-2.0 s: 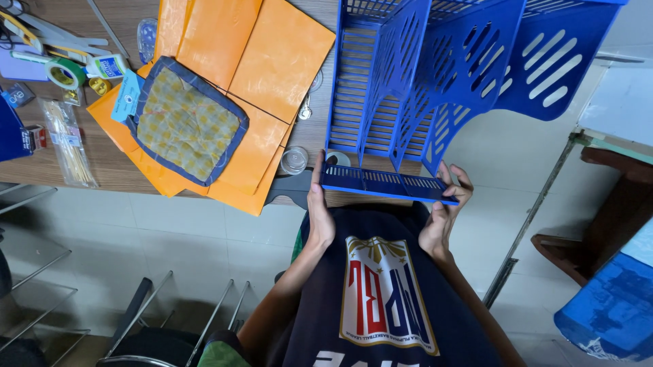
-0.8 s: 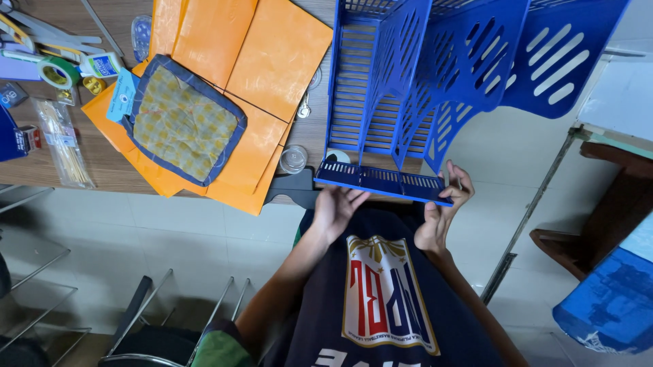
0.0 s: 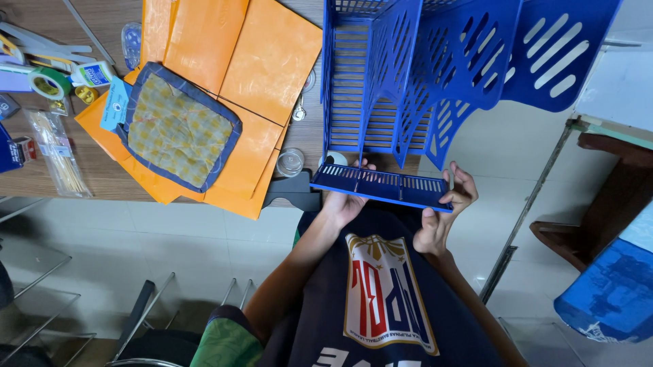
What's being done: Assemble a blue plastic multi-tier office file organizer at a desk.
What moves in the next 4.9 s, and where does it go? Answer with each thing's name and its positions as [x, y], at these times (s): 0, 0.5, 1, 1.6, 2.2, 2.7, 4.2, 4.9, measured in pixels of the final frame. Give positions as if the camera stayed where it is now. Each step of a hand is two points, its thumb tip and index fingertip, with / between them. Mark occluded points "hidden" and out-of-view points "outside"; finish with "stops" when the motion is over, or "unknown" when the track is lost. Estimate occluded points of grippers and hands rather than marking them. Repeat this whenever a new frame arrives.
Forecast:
left hand: [356, 165]/[363, 162] [357, 166]/[361, 164] [356, 165]/[362, 166] [387, 166]/[401, 164] [385, 167]/[393, 164] [388, 171]/[396, 170] [417, 165]/[427, 169] [409, 167]/[423, 169]

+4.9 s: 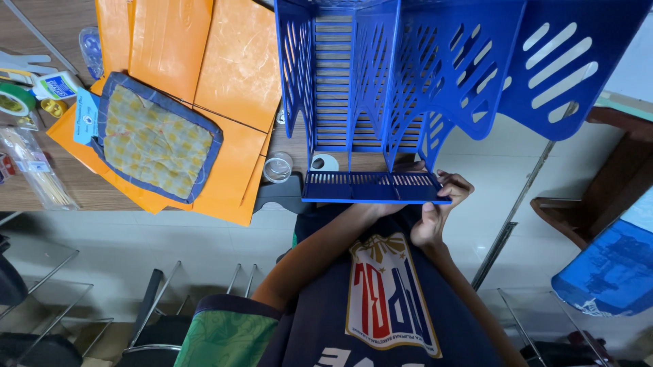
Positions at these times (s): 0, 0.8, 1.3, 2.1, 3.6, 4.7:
blue slotted plastic front panel: [374, 187] [375, 187] [374, 188] [374, 184] [374, 177] [371, 170]
left hand: [403, 161]/[417, 163] [303, 202]/[301, 186] [321, 196]/[302, 163] [323, 191]/[291, 160] [325, 182]/[299, 155] [321, 169]/[310, 148]
right hand: [429, 203]/[440, 188] [429, 201]/[441, 187] [428, 204]/[441, 190] [427, 198]/[439, 185] [424, 190]/[439, 178] [414, 180]/[446, 157]

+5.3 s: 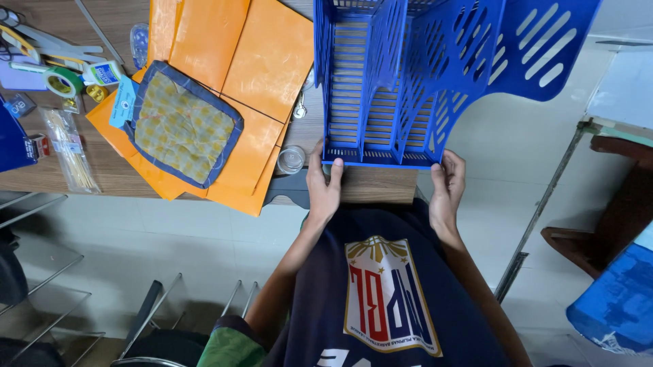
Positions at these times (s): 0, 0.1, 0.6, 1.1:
left hand: [338, 159]/[323, 140] [338, 157]/[323, 139] [336, 153]/[325, 137] [327, 147]/[323, 132]

